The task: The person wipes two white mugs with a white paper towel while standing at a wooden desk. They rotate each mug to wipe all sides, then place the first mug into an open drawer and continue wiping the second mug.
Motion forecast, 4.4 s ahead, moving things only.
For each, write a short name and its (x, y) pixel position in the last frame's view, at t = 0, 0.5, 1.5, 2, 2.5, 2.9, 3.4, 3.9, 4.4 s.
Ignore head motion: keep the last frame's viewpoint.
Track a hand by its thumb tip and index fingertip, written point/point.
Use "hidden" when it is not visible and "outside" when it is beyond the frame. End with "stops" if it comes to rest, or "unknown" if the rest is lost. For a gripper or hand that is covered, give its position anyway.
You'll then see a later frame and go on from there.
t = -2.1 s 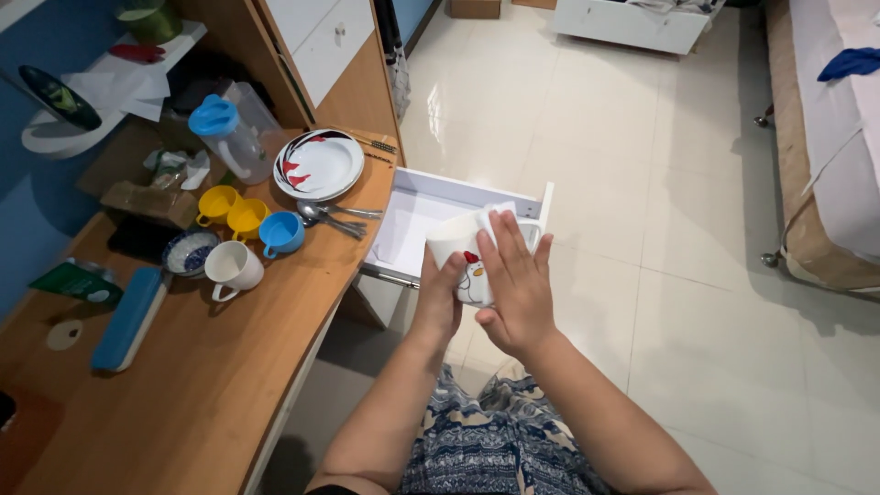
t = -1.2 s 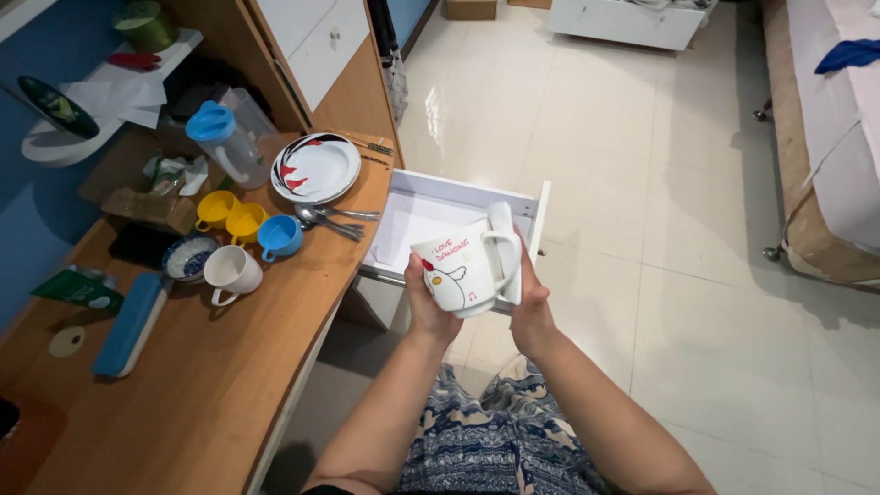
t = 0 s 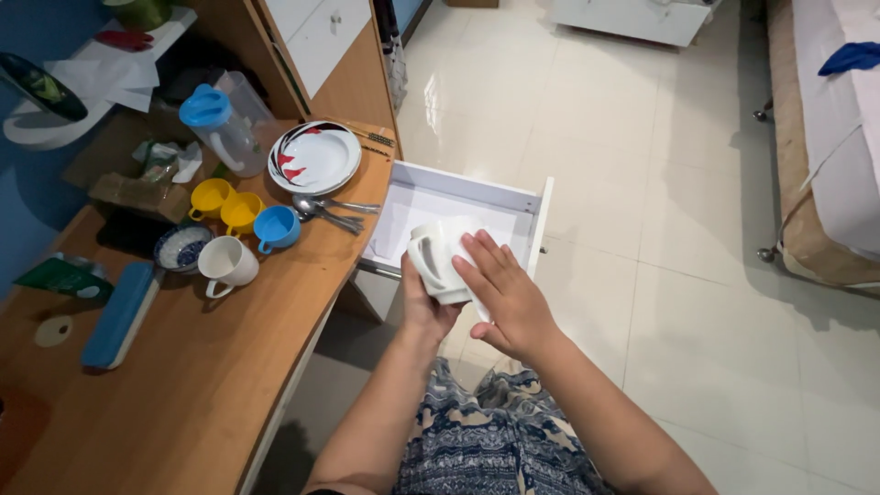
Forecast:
white mug with chicken print: (447, 258) (450, 236) (492, 249) (502, 240) (509, 260) (506, 257) (490, 204) (471, 151) (461, 146)
white paper towel: (473, 264) (478, 239) (530, 231) (543, 233) (549, 243) (541, 236) (510, 182) (484, 163) (494, 141)
left hand: (405, 245)/(444, 239) (411, 226)/(443, 216) (463, 233)/(485, 225) (475, 221)/(498, 219) (475, 242)/(504, 236) (476, 239)/(500, 237) (464, 192)/(485, 196) (447, 132)/(461, 130) (430, 135)/(448, 133)
right hand: (470, 349)/(451, 255) (469, 324)/(456, 234) (517, 313)/(509, 213) (556, 292)/(528, 196) (555, 315)/(530, 225) (548, 292)/(526, 218) (508, 228)/(488, 172) (491, 193)/(464, 154) (501, 161)/(473, 124)

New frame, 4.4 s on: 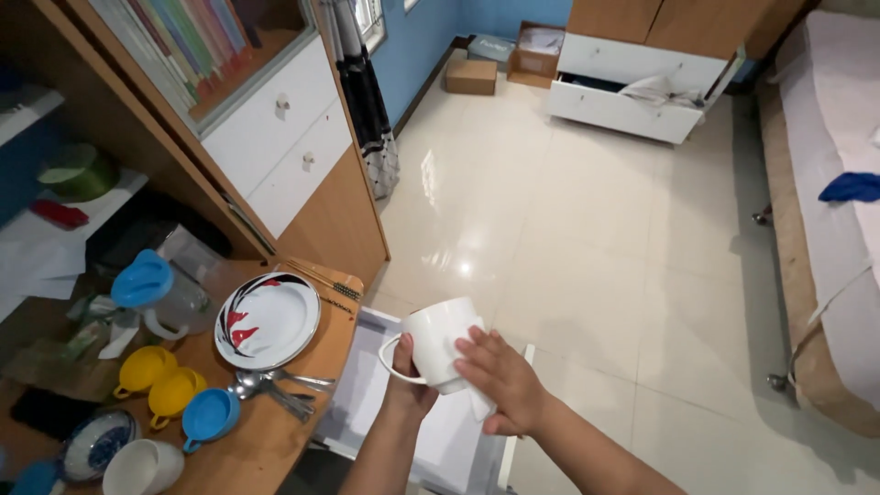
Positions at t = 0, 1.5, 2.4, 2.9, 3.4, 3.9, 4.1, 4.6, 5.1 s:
white mug with chicken print: (444, 342) (342, 383) (362, 392) (411, 378) (418, 389) (408, 421) (409, 426) (410, 453) (372, 384)
white paper towel: (480, 388) (342, 458) (349, 469) (427, 444) (473, 451) (463, 466) (449, 459) (416, 461) (366, 465)
left hand: (405, 338)/(431, 316) (296, 372)/(347, 355) (315, 376)/(360, 359) (365, 362)/(404, 338) (385, 393)/(395, 348) (365, 431)/(379, 378) (352, 437)/(389, 389) (348, 413)/(404, 412) (304, 384)/(365, 359)
right hand: (487, 426)/(454, 354) outside/(347, 399) outside/(357, 420) outside/(425, 383) outside/(464, 388) outside/(453, 420) outside/(445, 411) outside/(366, 408) outside/(387, 427)

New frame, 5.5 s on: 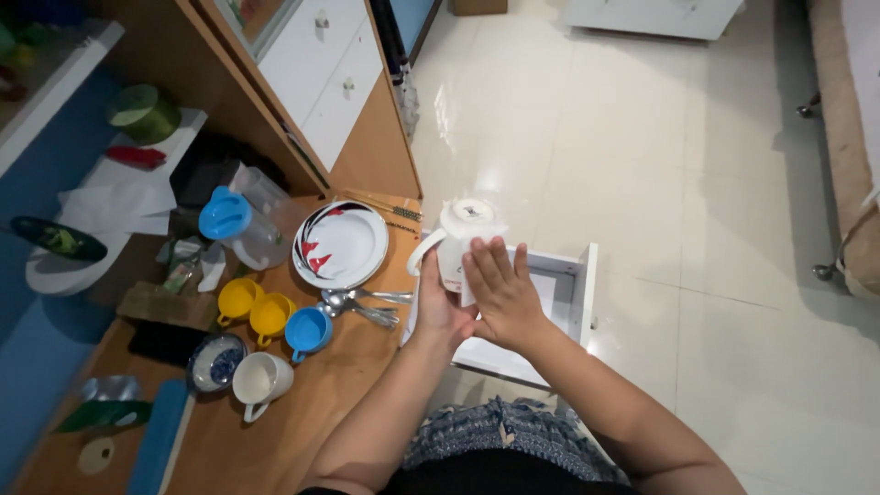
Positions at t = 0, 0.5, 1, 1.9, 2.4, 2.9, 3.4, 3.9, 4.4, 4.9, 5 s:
white mug with chicken print: (465, 245) (486, 240) (528, 252) (517, 248) (511, 248) (498, 252) (499, 246) (508, 248) (516, 246) stops
white paper towel: (478, 261) (514, 257) (583, 238) (552, 261) (543, 256) (528, 259) (530, 272) (541, 254) (550, 242) (555, 239) (556, 236)
left hand: (428, 248)/(457, 237) (449, 241)/(478, 229) (512, 234)/(505, 220) (485, 231)/(501, 223) (486, 231)/(489, 220) (466, 232)/(477, 216) (470, 228)/(482, 213) (481, 227)/(488, 210) (489, 224)/(495, 208) (493, 229)/(494, 213) (498, 227)/(494, 210)
right hand: (459, 342)/(462, 256) (521, 303)/(526, 221) (647, 241)/(538, 212) (570, 324)/(514, 259) (559, 311)/(507, 253) (533, 315)/(494, 253) (528, 319)/(496, 252) (540, 307)/(512, 236) (555, 296)/(524, 227) stops

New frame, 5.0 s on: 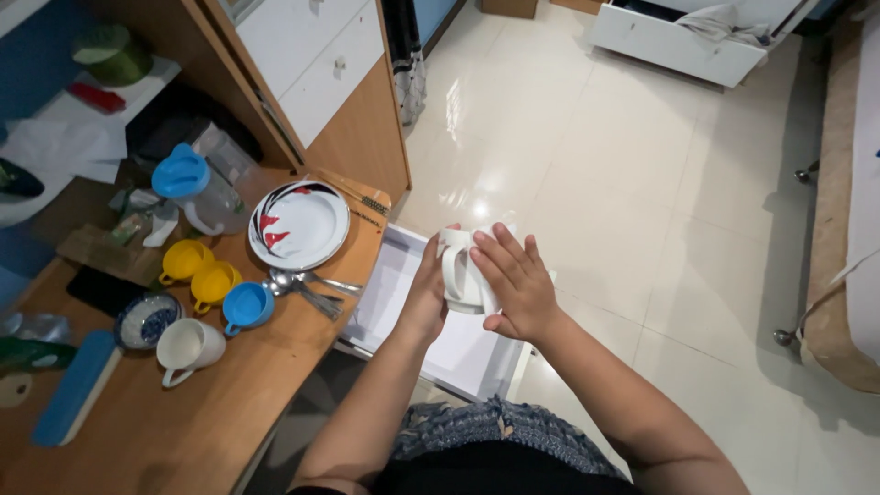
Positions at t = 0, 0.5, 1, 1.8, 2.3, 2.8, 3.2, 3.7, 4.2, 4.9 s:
white mug with chicken print: (467, 269) (458, 273) (460, 280) (451, 279) (448, 260) (440, 257) (460, 263) (456, 261) (464, 260) (462, 268)
white paper towel: (494, 272) (479, 279) (484, 282) (473, 298) (465, 308) (473, 281) (494, 255) (483, 276) (495, 274) (494, 273)
left hand: (445, 248)/(449, 228) (432, 250)/(437, 229) (434, 255)/(443, 235) (421, 258)/(423, 234) (416, 249)/(416, 229) (434, 258)/(407, 231) (467, 268)/(423, 227) (446, 265)/(406, 223) (489, 327)/(421, 225) (479, 338)/(413, 239)
right hand: (481, 337)/(465, 254) (471, 340)/(452, 263) (484, 339)/(462, 259) (467, 355)/(441, 284) (464, 367)/(440, 287) (484, 339)/(473, 246) (511, 285)/(500, 206) (496, 272)/(499, 225) (491, 284)/(507, 222) (497, 274)/(491, 218)

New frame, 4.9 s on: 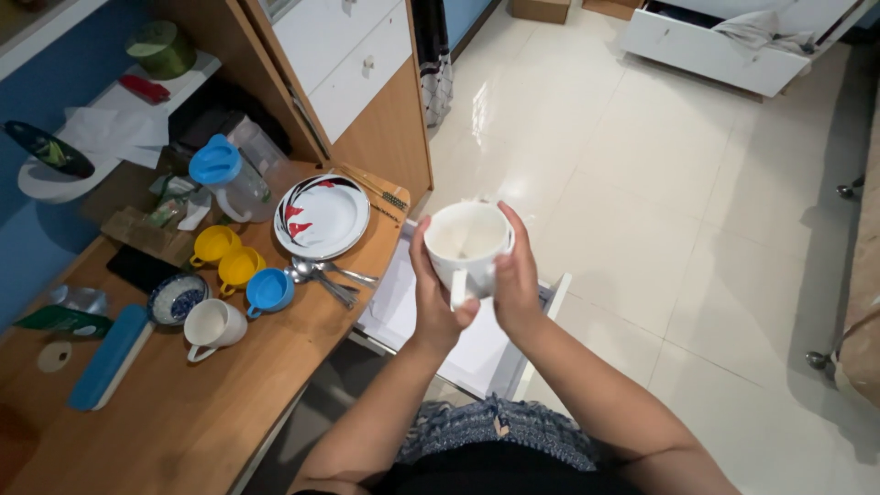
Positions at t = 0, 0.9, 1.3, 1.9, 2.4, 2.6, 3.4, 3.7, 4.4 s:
white mug with chicken print: (469, 247) (451, 239) (463, 246) (474, 240) (462, 236) (478, 240) (469, 233) (480, 243) (496, 241)
white paper towel: (500, 254) (480, 250) (490, 242) (507, 242) (489, 247) (508, 243) (494, 251) (503, 275) hidden
left hand: (481, 313)/(424, 219) (433, 281)/(407, 213) (454, 294)/(420, 215) (472, 300)/(430, 209) (451, 284)/(417, 203) (473, 291)/(435, 206) (471, 271)/(437, 218) (469, 282)/(437, 218) (441, 249)/(455, 215)
right hand: (503, 253)/(500, 203) (475, 269)/(488, 211) (490, 240)/(494, 192) (479, 259)/(517, 192) (470, 270)/(507, 203) (490, 249)/(518, 190) (471, 264)/(513, 200) (520, 260)/(516, 197) (487, 296)/(548, 216)

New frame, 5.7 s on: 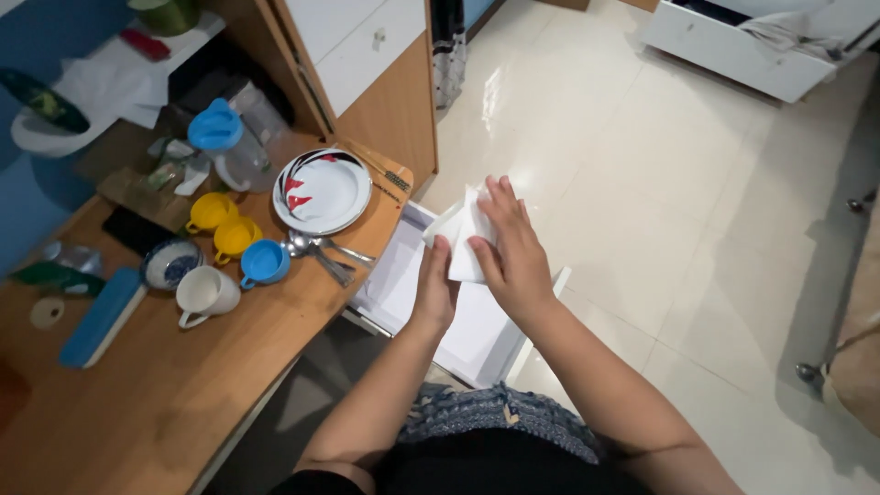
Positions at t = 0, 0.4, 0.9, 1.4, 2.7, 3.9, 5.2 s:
white mug with chicken print: (458, 243) (450, 271) (445, 309) (430, 308) (433, 287) (464, 277) (463, 282)
white paper towel: (470, 242) (455, 267) (463, 308) (446, 308) (449, 284) (507, 240) (499, 239)
left hand: (435, 239)/(449, 225) (416, 265)/(439, 250) (393, 288)/(427, 272) (365, 282)/(426, 267) (369, 272)/(416, 257) (468, 290)/(422, 271) (418, 298)/(435, 276)
right hand: (471, 238)/(481, 196) (460, 305)/(444, 262) (474, 365)/(450, 275) (461, 365)/(446, 260) (484, 321)/(435, 251) (544, 259)/(485, 221) (494, 239)/(481, 221)

